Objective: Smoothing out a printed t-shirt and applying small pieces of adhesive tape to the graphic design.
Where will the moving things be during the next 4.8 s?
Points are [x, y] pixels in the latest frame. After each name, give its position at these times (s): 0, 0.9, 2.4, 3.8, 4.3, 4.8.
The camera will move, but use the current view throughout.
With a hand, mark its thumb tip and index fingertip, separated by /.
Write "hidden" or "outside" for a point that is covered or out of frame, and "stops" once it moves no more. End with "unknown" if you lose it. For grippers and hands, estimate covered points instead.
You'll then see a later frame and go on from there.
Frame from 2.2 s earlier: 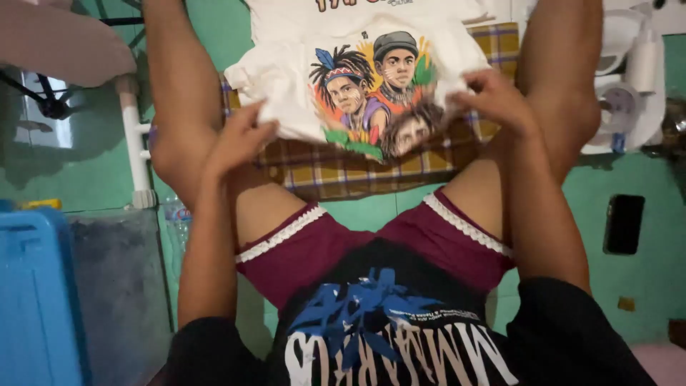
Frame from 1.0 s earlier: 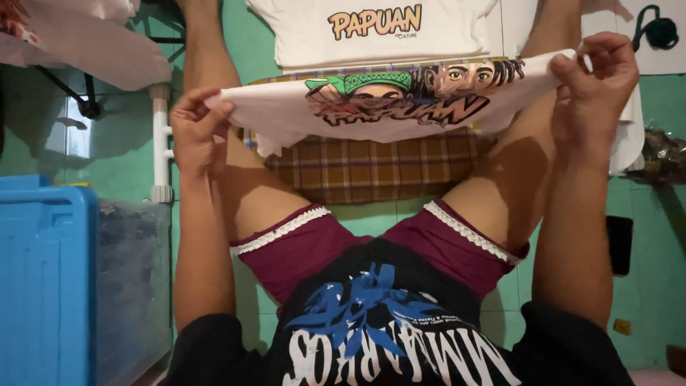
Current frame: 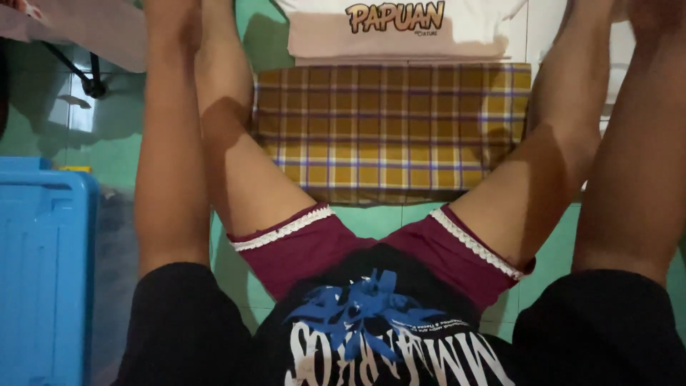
white t-shirt with colorful portrait print: [397, 90] [387, 112] stops
left hand: [238, 18]/[226, 10] [285, 172]/[283, 169] [365, 110]/[339, 75] [346, 97]/[347, 75] [368, 103]/[370, 90] [373, 100]/[371, 90]

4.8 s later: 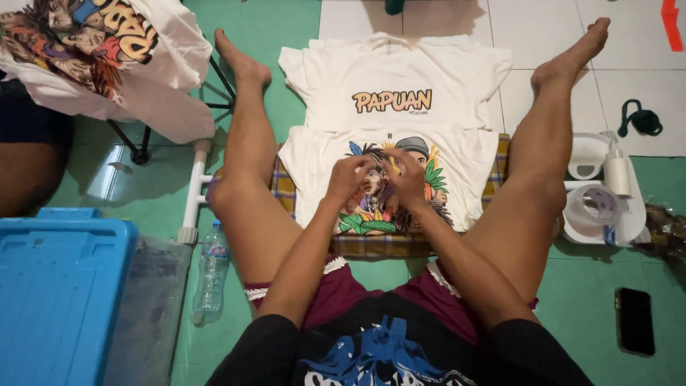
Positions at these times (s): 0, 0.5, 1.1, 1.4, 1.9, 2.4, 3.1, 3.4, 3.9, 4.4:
left hand: [376, 166]/[374, 159] [376, 170]/[377, 157] [374, 178]/[377, 170] [377, 167]/[380, 162] [381, 171]/[383, 177] [354, 151]/[358, 154] [362, 165]/[355, 147] [363, 166]/[355, 147] [371, 174]/[348, 147] [375, 172]/[348, 144]
right hand: [378, 163]/[382, 151] [373, 167]/[374, 161] [372, 186]/[370, 175] [371, 183]/[365, 169] [372, 187]/[376, 178] [375, 168]/[373, 152] [365, 186]/[371, 157] stops

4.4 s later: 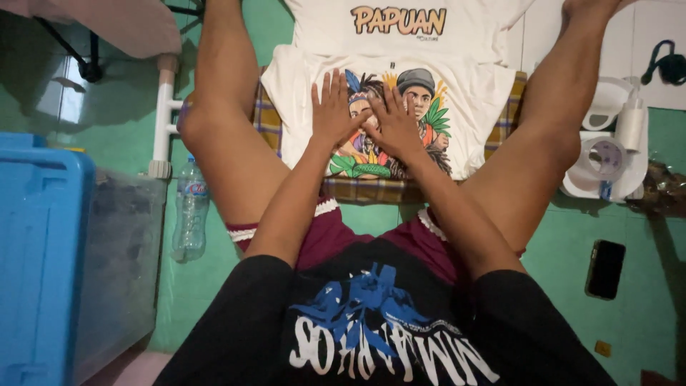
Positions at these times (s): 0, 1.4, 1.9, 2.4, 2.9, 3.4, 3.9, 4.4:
left hand: [371, 108]/[342, 71] outside outside outside outside [350, 102]/[354, 79] [360, 114]/[357, 83] [370, 131]/[358, 87]
right hand: [361, 120]/[373, 86] [339, 107]/[351, 74] [342, 110]/[356, 74] [341, 105]/[354, 71] [343, 109]/[356, 74] [355, 104]/[365, 71] [360, 100]/[373, 73] [362, 112]/[369, 78]

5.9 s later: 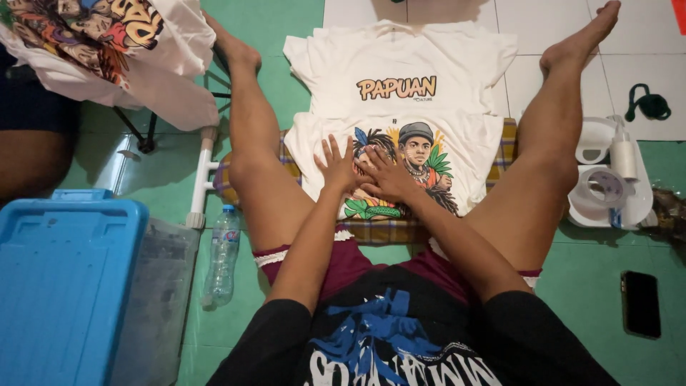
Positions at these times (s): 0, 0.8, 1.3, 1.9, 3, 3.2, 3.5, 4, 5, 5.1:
left hand: [372, 184]/[350, 138] [373, 180]/[351, 139] [373, 183]/[350, 138] [374, 183]/[351, 138] [372, 199]/[366, 155] [369, 198]/[367, 157] [368, 197]/[367, 159] [367, 184]/[363, 157] [361, 179]/[361, 158] [361, 179]/[362, 158]
right hand: [359, 190]/[358, 163] [361, 178]/[369, 147] [361, 180]/[370, 147] [365, 180]/[372, 146] [368, 204]/[373, 162] [366, 203]/[371, 169] stops

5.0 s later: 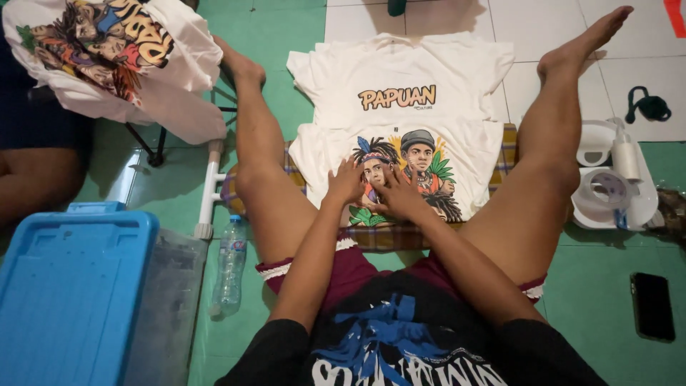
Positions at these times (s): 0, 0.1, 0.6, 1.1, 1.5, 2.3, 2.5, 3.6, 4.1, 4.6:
left hand: [363, 186]/[363, 165] [364, 186]/[363, 165] [365, 180]/[366, 164] [371, 182]/[373, 180] [374, 183]/[374, 180] [375, 182]/[377, 175] [371, 174]/[374, 158] [376, 175]/[378, 168] [383, 177]/[384, 168] [374, 187]/[369, 160]
right hand: [368, 209]/[369, 182] [368, 206]/[370, 179] [377, 195]/[380, 187] [382, 190]/[380, 181] [385, 191]/[387, 181] [382, 190]/[384, 168] [381, 190]/[382, 176] [377, 186]/[374, 173] [381, 176]/[379, 170] [374, 186]/[377, 166]

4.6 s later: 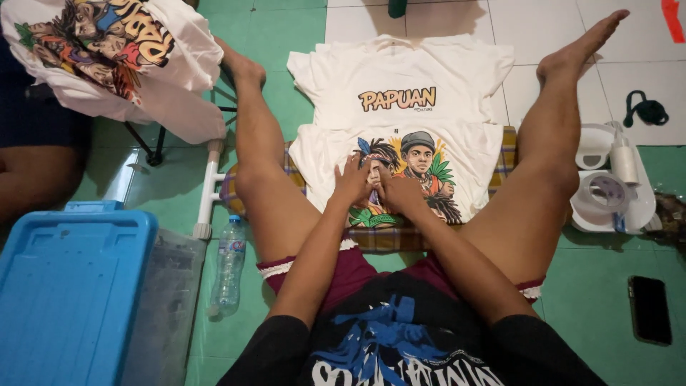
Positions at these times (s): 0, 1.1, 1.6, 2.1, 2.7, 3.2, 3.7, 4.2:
left hand: [375, 187]/[370, 161] [357, 155]/[362, 155] [374, 159]/[372, 163] [377, 163]/[376, 166] [384, 169]/[387, 168] [364, 158]/[354, 142] [370, 167]/[354, 148] [374, 169]/[355, 149]
right hand: [375, 187]/[379, 166] [376, 186]/[364, 169] [368, 191]/[364, 189] [366, 193]/[363, 190] [368, 198]/[362, 195] [367, 188]/[369, 164] [369, 186]/[374, 157] [368, 182]/[373, 154]

